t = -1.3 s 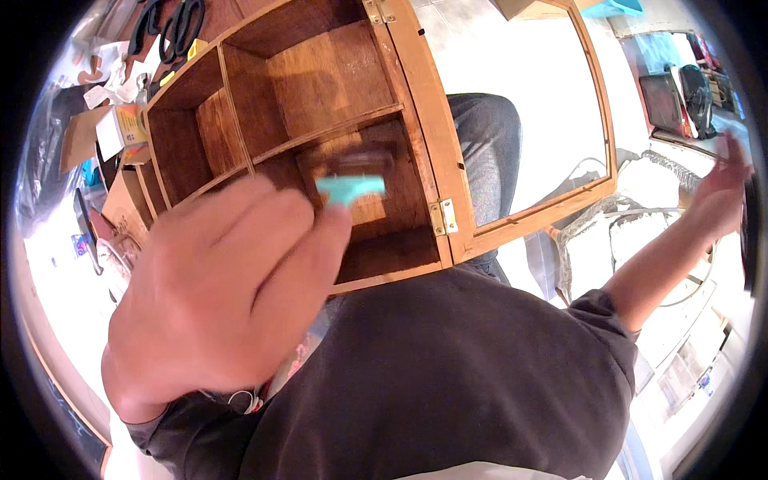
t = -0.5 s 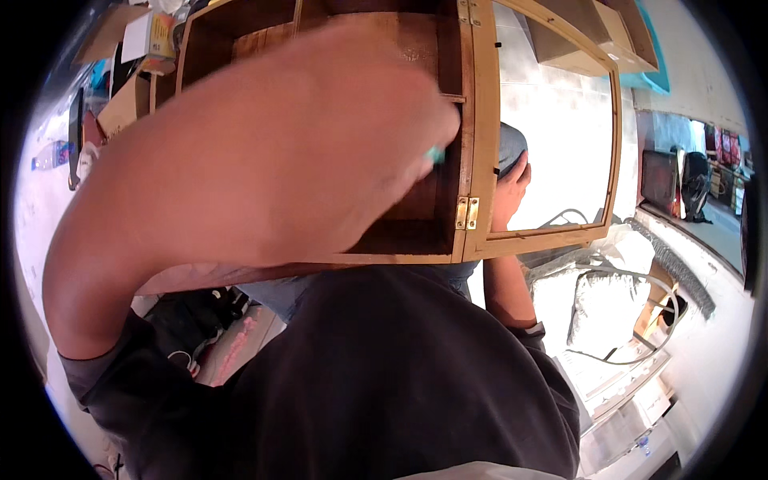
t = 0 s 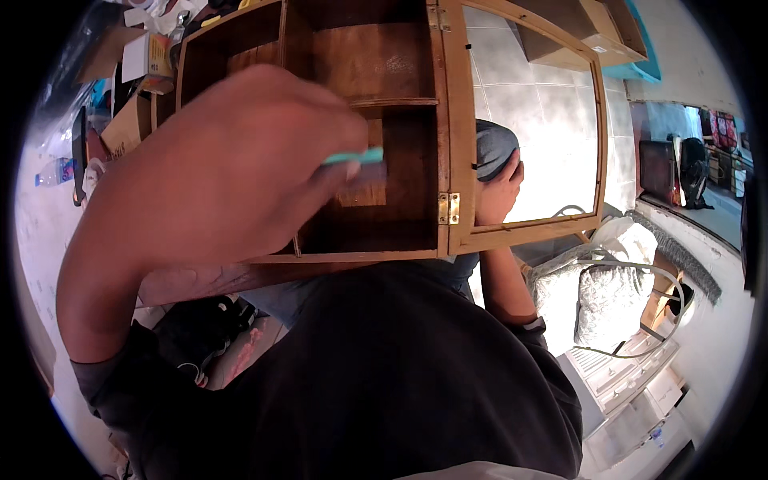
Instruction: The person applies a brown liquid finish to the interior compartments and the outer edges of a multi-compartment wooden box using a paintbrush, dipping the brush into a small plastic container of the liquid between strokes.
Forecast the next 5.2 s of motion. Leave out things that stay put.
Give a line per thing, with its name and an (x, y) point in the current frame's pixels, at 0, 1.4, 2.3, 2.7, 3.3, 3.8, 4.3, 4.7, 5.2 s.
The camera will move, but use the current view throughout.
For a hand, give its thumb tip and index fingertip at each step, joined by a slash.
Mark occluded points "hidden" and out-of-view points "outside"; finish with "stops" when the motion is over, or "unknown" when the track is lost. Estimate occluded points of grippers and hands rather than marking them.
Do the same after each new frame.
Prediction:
teal-handled paintbrush: (360, 157) (375, 8) outside (193, 98) (324, 186) (358, 153) (335, 134) (365, 154) (203, 148)
wooden compartment box with hinged lid: (336, 108) (301, 114) (282, 112) (275, 115) (284, 99) (282, 102) (280, 104) (275, 106) (289, 114)
left hand: (338, 179)/(362, 155) outside outside (166, 64)/(188, 65) (277, 227)/(303, 209) (309, 202)/(349, 191) (295, 186)/(330, 169) (342, 204)/(365, 191) (168, 180)/(166, 149)
right hand: (467, 165)/(521, 151) (443, 217)/(425, 207) (457, 198)/(427, 189) (456, 198)/(425, 186) (459, 193)/(430, 189) (452, 199)/(426, 186) (454, 199)/(425, 186) (452, 199)/(426, 188) (453, 195)/(433, 190)

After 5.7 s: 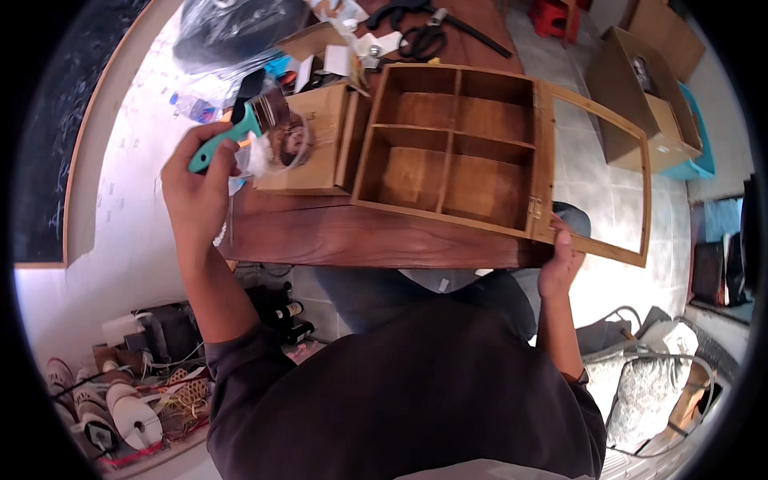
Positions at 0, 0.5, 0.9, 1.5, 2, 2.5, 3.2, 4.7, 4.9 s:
teal-handled paintbrush: (241, 127) (258, 160) (252, 160) (298, 159) (318, 150) (338, 114) (346, 113) (352, 157) (357, 116)
wooden compartment box with hinged lid: (454, 138) (467, 136) (465, 138) (456, 143) (477, 157) stops
left hand: (230, 141)/(231, 129) (243, 170)/(247, 160) (227, 172)/(233, 161) (262, 174)/(269, 158) (290, 168)/(293, 151) (319, 128)/(322, 115) (327, 126)/(331, 113) (327, 174)/(335, 158) (333, 135)/(344, 118)
right hand: (560, 233)/(546, 222) (574, 231)/(556, 223) (574, 233)/(553, 225) (566, 237)/(550, 223) (607, 236)/(587, 230) (599, 240)/(579, 231) (589, 238)/(574, 232) stops

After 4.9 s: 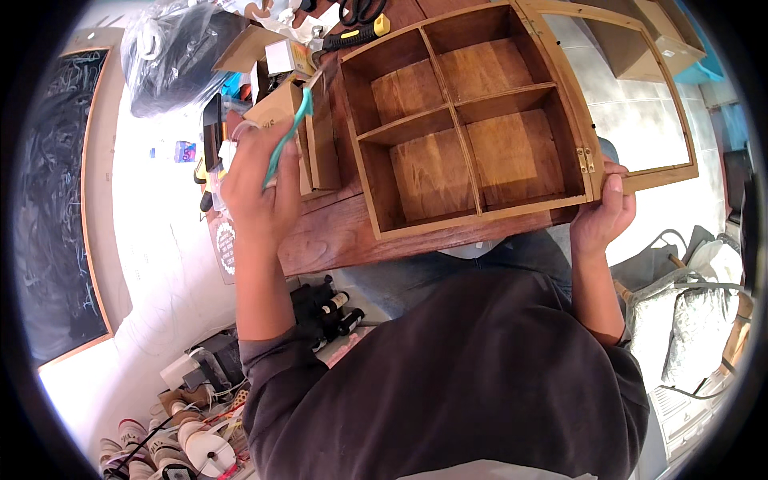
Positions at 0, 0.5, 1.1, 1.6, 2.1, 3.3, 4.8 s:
teal-handled paintbrush: (301, 114) (332, 181) (330, 180) (331, 179) (327, 205) (322, 250) (278, 91)
wooden compartment box with hinged lid: (455, 110) (455, 108) (452, 107) (458, 103) (469, 100) (475, 101) (462, 103)
left hand: (284, 143)/(287, 122) (301, 216)/(309, 201) (296, 221)/(307, 201) (298, 210)/(304, 193) (296, 246)/(302, 227) (291, 275)/(296, 261) (240, 102)/(255, 90)
right hand: (613, 175)/(596, 169) (613, 173)/(596, 167) (610, 168)/(595, 165) (616, 167)/(598, 160) (623, 167)/(602, 154) (630, 167)/(604, 151) (617, 168)/(598, 159)

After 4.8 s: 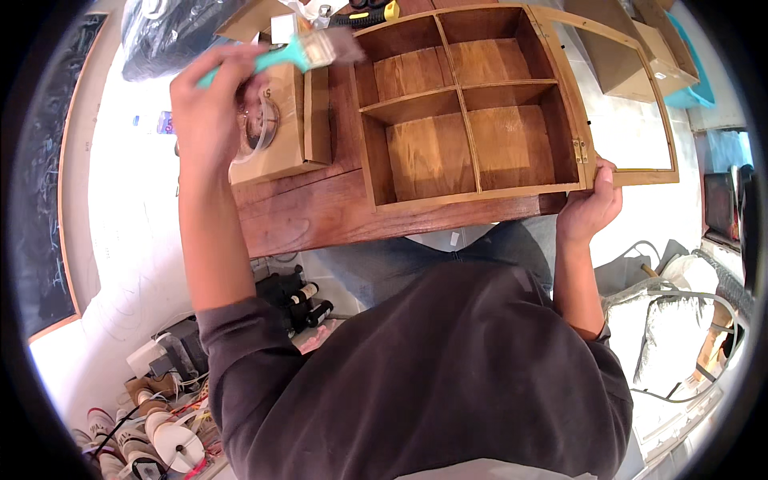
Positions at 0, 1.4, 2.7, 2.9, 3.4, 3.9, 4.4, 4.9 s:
teal-handled paintbrush: (286, 55) (297, 17) outside outside outside (301, 23) (363, 81) (322, 109)
wooden compartment box with hinged lid: (460, 94) (458, 95) (457, 93) (451, 94) (455, 93) (501, 119) (516, 112) (515, 114)
left hand: (246, 60)/(262, 51) (269, 6)/(282, 7) outside outside outside (272, 23)/(282, 16) (350, 79)/(342, 83) (314, 92)/(311, 100)
right hand: (605, 167)/(586, 158) (602, 168)/(584, 161) (600, 167)/(582, 161) (598, 167)/(579, 162) (599, 165)/(582, 158) (643, 151)/(630, 146) (615, 50)/(602, 56) (641, 112)/(612, 85)

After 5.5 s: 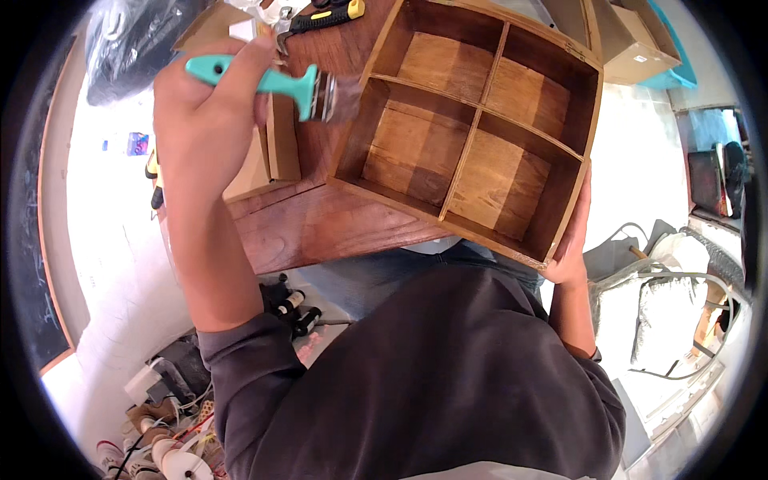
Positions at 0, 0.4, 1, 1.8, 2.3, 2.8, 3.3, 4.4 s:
teal-handled paintbrush: (288, 86) (286, 79) (301, 56) (334, 197) (373, 208) (392, 138) (419, 120) (143, 179)
wooden compartment box with hinged lid: (480, 110) (462, 110) (459, 108) (461, 101) (462, 97) (456, 97) (453, 102) (490, 95)
left hand: (265, 39)/(268, 67) (285, 9)/(275, 44) (307, 4)/(292, 35) (288, 131)/(292, 159) (334, 155)/(336, 177) (386, 85)/(377, 114) (431, 76)/(410, 86) (128, 183)/(132, 171)
right hand: (523, 250)/(583, 161) (488, 252)/(575, 161) (490, 240)/(561, 159) (484, 239)/(563, 158) (485, 234)/(566, 156) (485, 236)/(565, 154) (485, 239)/(567, 156) (539, 208)/(587, 172)

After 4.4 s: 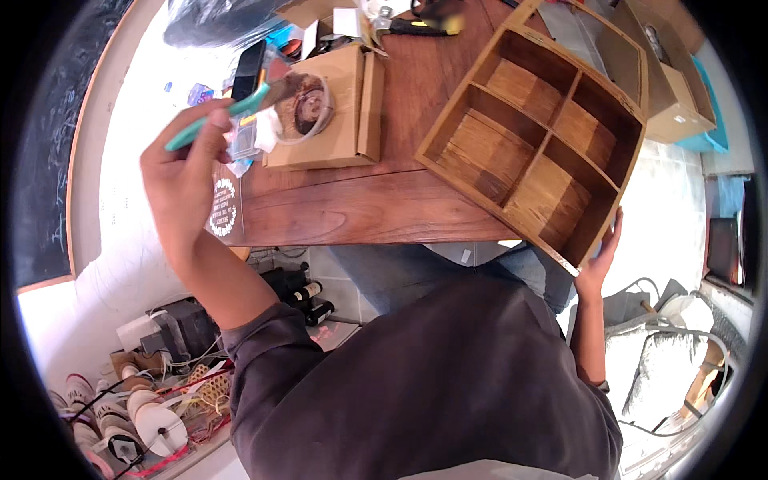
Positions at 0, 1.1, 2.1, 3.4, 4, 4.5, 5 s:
teal-handled paintbrush: (242, 107) (285, 121) (408, 189) (456, 13) (461, 17) (465, 60) (468, 2)
wooden compartment box with hinged lid: (550, 132) (566, 133) stops
small clear plastic container: (300, 107) (311, 115) (532, 240) (659, 215) (658, 216) (659, 214) (652, 218)
left hand: (228, 103)/(232, 96) (263, 110)/(272, 115) (297, 148)/(335, 144) (436, 2)/(434, 1) (437, 16)/(434, 8) (433, 69)/(442, 59) outside
right hand: (577, 239)/(623, 214) (329, 146)/(362, 76) (449, 245)/(577, 155) (621, 243)/(664, 221) (640, 249)/(661, 219) (622, 248)/(658, 215) (609, 224)/(661, 217)

